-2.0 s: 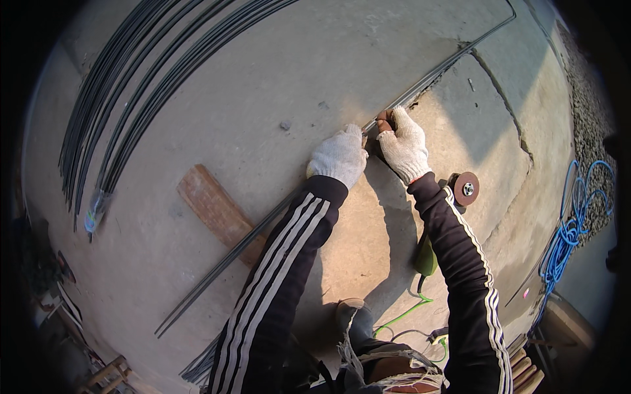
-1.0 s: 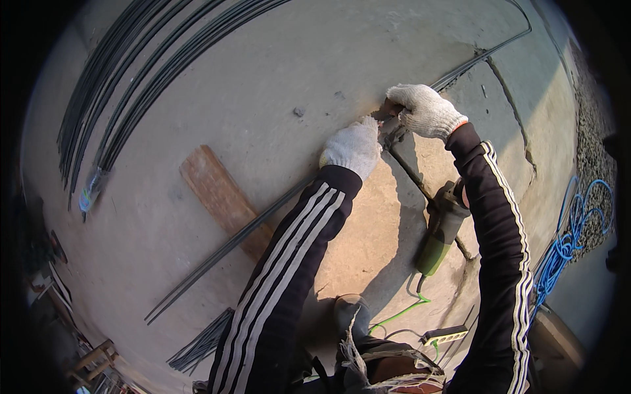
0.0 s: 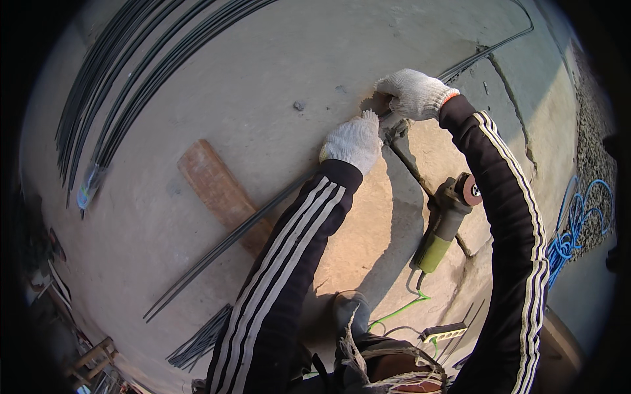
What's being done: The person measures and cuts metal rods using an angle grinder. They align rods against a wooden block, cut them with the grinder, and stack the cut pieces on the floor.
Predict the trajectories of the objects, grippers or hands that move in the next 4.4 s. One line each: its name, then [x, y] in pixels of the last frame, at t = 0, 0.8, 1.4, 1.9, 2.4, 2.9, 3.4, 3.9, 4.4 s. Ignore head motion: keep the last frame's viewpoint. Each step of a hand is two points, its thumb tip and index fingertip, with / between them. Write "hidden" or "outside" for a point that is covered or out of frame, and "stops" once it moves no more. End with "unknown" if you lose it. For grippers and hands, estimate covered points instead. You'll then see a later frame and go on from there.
bunch of long steel rods: [380, 116] [294, 176] [294, 176] [294, 176] [294, 176] [294, 176] [341, 129] [357, 122] [306, 152]
short single steel rod: [260, 215] [229, 238] [339, 51] [148, 311] [329, 238] [296, 277] [303, 269] [293, 280] [293, 280]
left hand: [374, 139]/[366, 128] [374, 122]/[363, 122] [336, 69]/[327, 62] [149, 140]/[159, 125] [317, 268]/[309, 255] [284, 263]/[270, 239] [223, 241]/[215, 232] [221, 245]/[217, 235] [171, 288]/[168, 278]
right hand: [398, 100]/[383, 90] [352, 210]/[350, 207] [355, 205]/[354, 202] [363, 237]/[359, 238] [281, 298]/[269, 285] [297, 280]/[294, 283] [319, 260]/[318, 255] [331, 135]/[325, 149] [254, 186]/[253, 201]

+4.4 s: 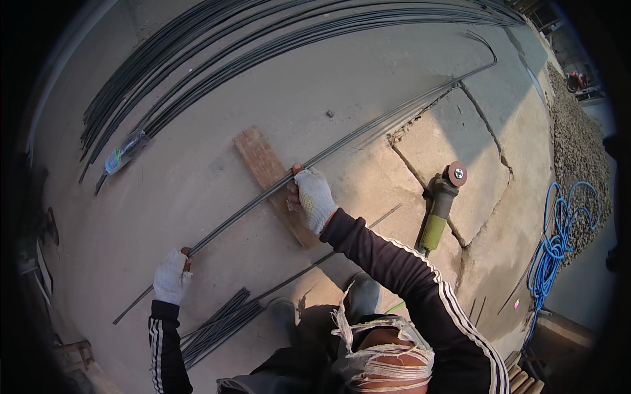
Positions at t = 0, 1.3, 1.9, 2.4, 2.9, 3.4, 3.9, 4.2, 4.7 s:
bunch of long steel rods: [330, 151] [314, 179] [317, 176] [319, 173] [312, 179] stops
left hand: [188, 263]/[186, 252] [235, 244]/[230, 230] [244, 230]/[249, 233] [240, 230]/[247, 232] [240, 232]/[247, 234] [247, 229]/[247, 232] [252, 231]/[249, 224] stops
right hand: [295, 163]/[291, 177] [228, 250]/[212, 255] [268, 250]/[267, 251] [347, 151]/[339, 155] [321, 166]/[310, 172] [320, 167]/[309, 172] [321, 166]/[310, 171] [322, 168]/[312, 172] [331, 203]/[323, 195]

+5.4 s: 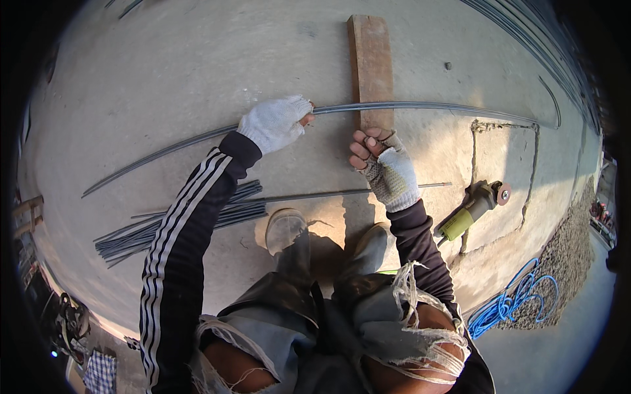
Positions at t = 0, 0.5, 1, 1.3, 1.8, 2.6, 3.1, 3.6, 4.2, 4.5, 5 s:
small thin marking tool: [385, 137] [345, 123] hidden hidden hidden hidden hidden hidden hidden hidden [350, 153]
right hand: [377, 141]/[369, 132] [349, 122]/[345, 122] [340, 113]/[341, 111] [335, 112]/[340, 110] [338, 120]/[346, 116] [342, 117]/[349, 114] [332, 115]/[342, 113] [331, 114]/[341, 114] [331, 115]/[343, 116] [331, 113]/[344, 115] [351, 158]/[353, 155]

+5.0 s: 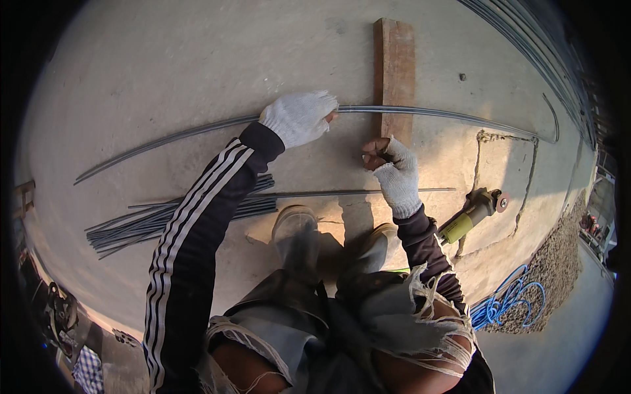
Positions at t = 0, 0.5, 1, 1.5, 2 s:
bunch of long steel rods: [406, 110] [405, 109] [456, 118] [430, 115] [430, 115]
short single steel rod: [322, 193] [325, 191] [340, 189] [372, 195] [448, 155]
left hand: [330, 118]/[325, 111] [328, 113]/[320, 106] [322, 113]/[325, 98] [322, 201]/[319, 170] [352, 170]/[355, 153]
right hand: [368, 158]/[370, 156] [349, 197]/[346, 189] [333, 203]/[332, 188] [409, 210]/[406, 191] [496, 170]/[500, 161]

